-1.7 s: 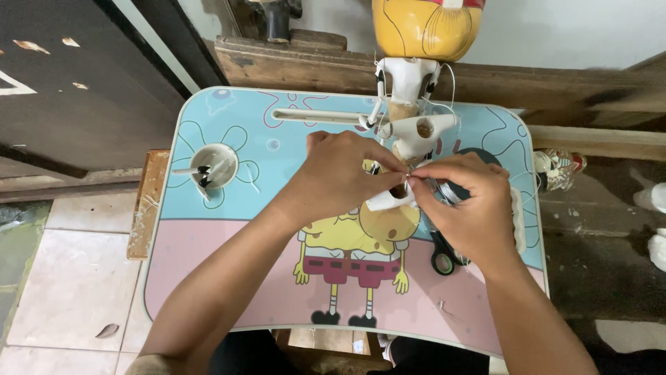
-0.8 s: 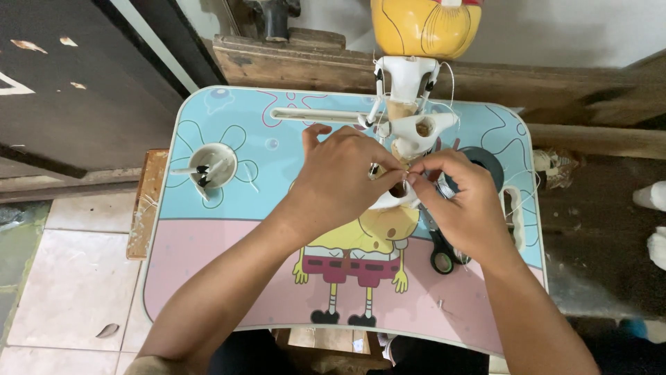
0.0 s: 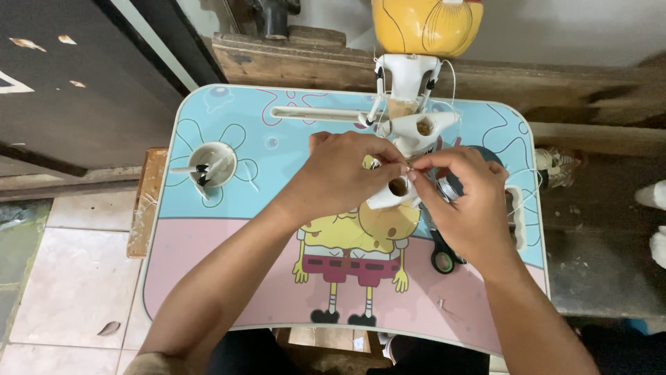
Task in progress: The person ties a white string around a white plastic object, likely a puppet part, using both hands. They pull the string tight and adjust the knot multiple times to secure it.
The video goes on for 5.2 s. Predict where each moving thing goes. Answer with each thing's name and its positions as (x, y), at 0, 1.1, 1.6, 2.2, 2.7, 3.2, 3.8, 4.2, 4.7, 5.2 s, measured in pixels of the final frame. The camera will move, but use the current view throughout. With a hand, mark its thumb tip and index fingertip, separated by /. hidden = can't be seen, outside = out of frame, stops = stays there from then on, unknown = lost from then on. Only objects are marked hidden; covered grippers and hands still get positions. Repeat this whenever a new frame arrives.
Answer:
white puppet torso with jointed arm: (392, 194) (395, 197) (399, 196) (405, 191) (402, 185) (407, 186) (403, 182) (402, 185) (403, 195) (394, 198)
white string: (408, 169) (412, 171) (417, 169) (435, 162) (430, 184) (427, 184) (441, 170) (438, 166) (437, 162) (421, 166)
left hand: (402, 167)/(404, 171) (405, 181)/(407, 177) (407, 179)/(405, 181) (399, 176)/(402, 185) (405, 191)/(398, 167) (426, 191)/(423, 183) (419, 189)/(413, 180) (421, 185)/(427, 181) (421, 162)/(426, 170) (409, 168)/(411, 180)
right hand: (413, 174)/(414, 167) (420, 170)/(416, 171) (426, 167)/(424, 168) (468, 150)/(455, 139) (434, 185)/(436, 181) (431, 186)/(433, 185) (467, 162)/(464, 166) (458, 156)/(459, 156) (453, 164)/(450, 154) (452, 262)/(460, 245)

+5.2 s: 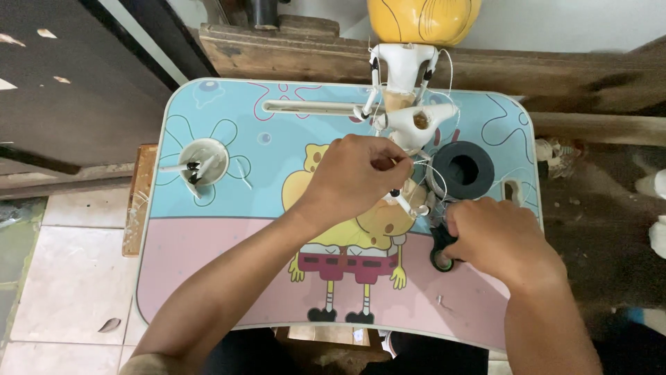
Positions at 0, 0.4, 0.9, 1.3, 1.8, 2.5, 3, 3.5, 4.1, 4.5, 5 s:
white puppet torso with jointed arm: (391, 195) (375, 194) (371, 195) (367, 197) (368, 199) (370, 202) (370, 202) (370, 202) (368, 197) stops
white string: (418, 161) (401, 163) (397, 162) (394, 160) (398, 168) (401, 172) (399, 172) (398, 175) (396, 158) stops
black and green scissors: (441, 240) (445, 238) (477, 232) (492, 217) (445, 206) (445, 203) (446, 194) (447, 195) (457, 198) (441, 214) (422, 244)
left hand: (406, 164)/(408, 176) (390, 165)/(392, 182) (387, 160)/(386, 177) (378, 164)/(384, 178) (377, 174)/(382, 189) (387, 174)/(387, 190) (384, 174)/(384, 192) (389, 174)/(385, 193) (385, 158)/(386, 168) stops
right hand: (451, 258)/(460, 241) (460, 257)/(465, 235) (492, 252)/(480, 224) (505, 238)/(480, 214) (462, 220)/(438, 221) (462, 218)/(435, 221) (461, 205)/(445, 213) (461, 207)/(449, 209) (473, 213)/(454, 199) (461, 227)/(462, 220) (452, 219)/(440, 214)

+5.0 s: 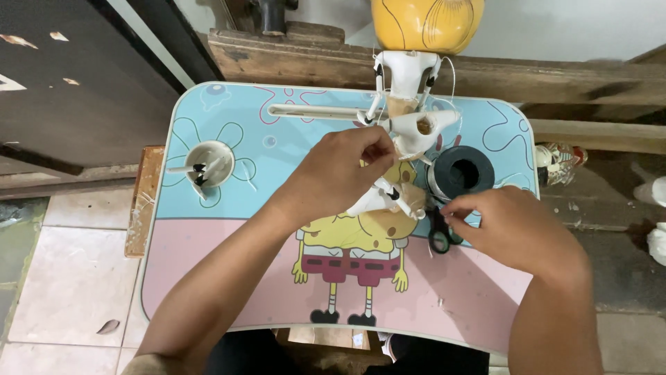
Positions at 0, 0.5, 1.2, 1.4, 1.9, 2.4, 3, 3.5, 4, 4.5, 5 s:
white puppet torso with jointed arm: (376, 197) (388, 204) (389, 200) (388, 198) (386, 197) (385, 193) (386, 197) (382, 195) (380, 194) (382, 196) (384, 198)
white string: (401, 159) (411, 166) (401, 162) (400, 161) (393, 160) (388, 156) (400, 167) (391, 176) (390, 172) (389, 183) (386, 180)
left hand: (390, 158)/(390, 166) (407, 165)/(405, 168) (393, 178)/(392, 163) (390, 178)/(392, 170) (382, 177)/(387, 172) (380, 171)/(382, 167) (384, 177)/(385, 173) (375, 175)/(378, 175) (378, 170)/(380, 156) (384, 182)/(385, 169) (384, 186)/(382, 180)
right hand: (455, 222)/(443, 217) (403, 183)/(403, 177) (402, 176)/(400, 170) (400, 176)/(398, 170) (390, 169)/(390, 167) (397, 163)/(393, 154) (394, 170)/(393, 169) (399, 175)/(401, 173) (394, 175)/(397, 173) (391, 177)/(392, 179) (389, 179)/(392, 178)

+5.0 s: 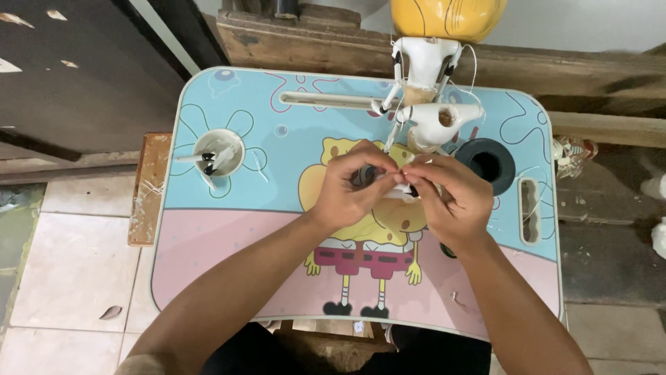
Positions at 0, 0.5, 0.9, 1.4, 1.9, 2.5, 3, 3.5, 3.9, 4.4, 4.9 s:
white string: (403, 172) (402, 170) (393, 175) (395, 163) (397, 164) (400, 167) (401, 166) (402, 167) (401, 167) (403, 165) (400, 158)
left hand: (400, 178)/(399, 171) (400, 174)/(396, 166) (396, 171)/(390, 166) (398, 163)/(384, 157) (398, 166)/(384, 162) (400, 167)/(382, 163) (401, 164)/(387, 164) (403, 168)/(387, 169) (401, 166)/(386, 167) (400, 167)/(385, 164) (387, 158)/(367, 156)
right hand: (406, 171)/(411, 170) (403, 170)/(411, 175) (400, 178)/(402, 172) (415, 165)/(407, 164) (405, 169)/(408, 162) (407, 169)/(407, 169) (411, 169)/(410, 164) (416, 167)/(414, 164) (411, 171)/(421, 150) (414, 164)/(415, 160) (429, 152)/(419, 151)

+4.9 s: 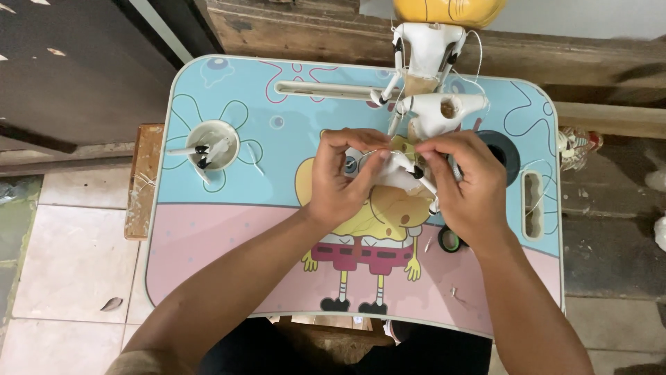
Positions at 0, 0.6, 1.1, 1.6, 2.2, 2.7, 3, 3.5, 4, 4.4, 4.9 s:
white string: (400, 152) (393, 152) (407, 154) (407, 157) (404, 167) (401, 167) (408, 153) (406, 153) stops
left hand: (386, 153)/(365, 150) (373, 147)/(347, 148) (389, 156)/(351, 128) (390, 154)/(348, 125) (406, 177)/(373, 140) (406, 176)/(386, 159) (402, 166)/(380, 157) (402, 167)/(382, 153) (398, 160)/(380, 149) (401, 166)/(379, 155) (403, 165)/(376, 165)
right hand: (430, 146)/(419, 145) (420, 155)/(413, 152) (422, 156)/(418, 152) (413, 163)/(418, 162) (406, 165)/(415, 163) (410, 171)/(414, 164) (412, 166)/(434, 135) (404, 169)/(419, 166) (406, 174)/(411, 179) (402, 176)/(409, 188) (412, 165)/(412, 165)

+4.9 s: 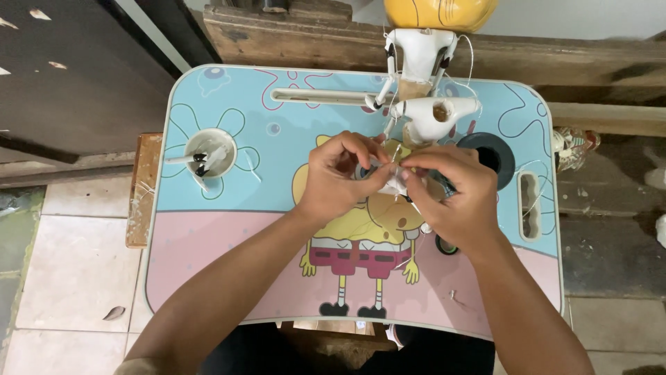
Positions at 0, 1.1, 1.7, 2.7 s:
left hand: (397, 168)/(370, 169) (399, 168)/(374, 183) (398, 168)/(375, 183) (376, 160)/(354, 155)
right hand: (405, 168)/(406, 168) (401, 177)/(399, 171) (418, 164)/(413, 153) (427, 170)/(427, 178)

